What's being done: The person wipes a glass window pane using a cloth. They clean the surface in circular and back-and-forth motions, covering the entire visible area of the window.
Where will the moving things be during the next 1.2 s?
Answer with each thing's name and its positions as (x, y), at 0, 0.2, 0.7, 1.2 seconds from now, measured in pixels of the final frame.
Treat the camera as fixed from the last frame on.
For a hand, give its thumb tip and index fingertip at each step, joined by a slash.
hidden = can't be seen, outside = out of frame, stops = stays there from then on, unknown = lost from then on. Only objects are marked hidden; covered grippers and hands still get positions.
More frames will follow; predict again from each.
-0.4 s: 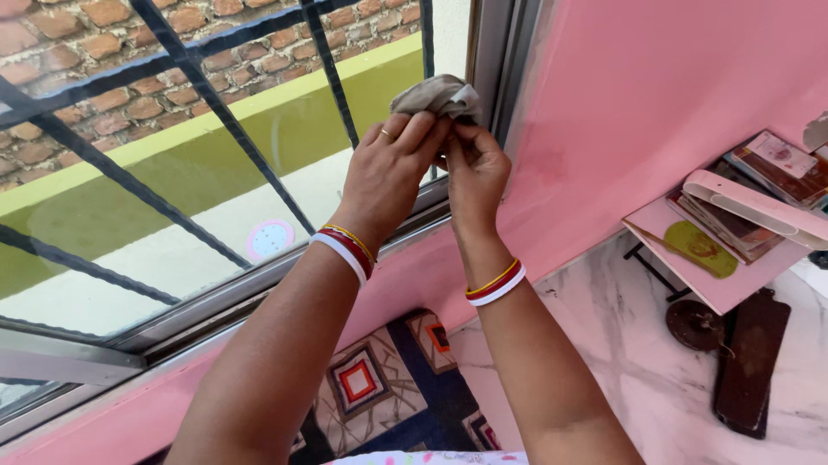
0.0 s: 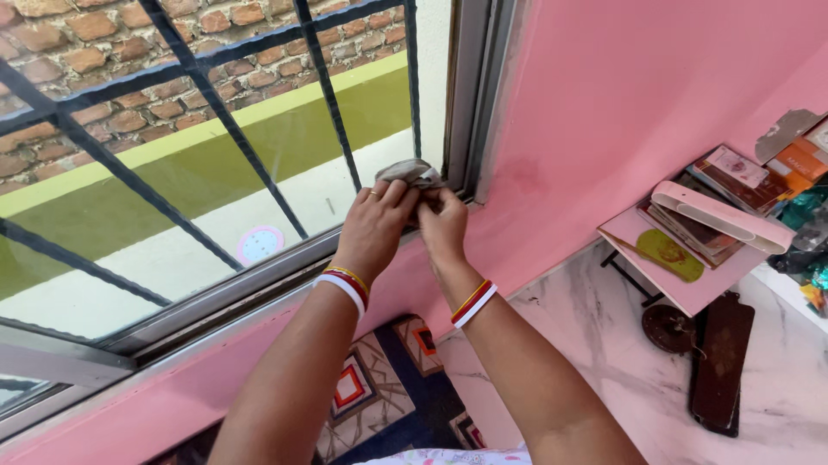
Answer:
grey cleaning cloth: (410, 176) (361, 143) (349, 196) (208, 140)
left hand: (402, 213)/(414, 189) (359, 190)/(371, 152) (334, 233)/(350, 189) (230, 206)/(217, 152)
right hand: (418, 195)/(417, 192) (378, 173)/(374, 172) (355, 211)/(351, 221) (255, 197)/(250, 155)

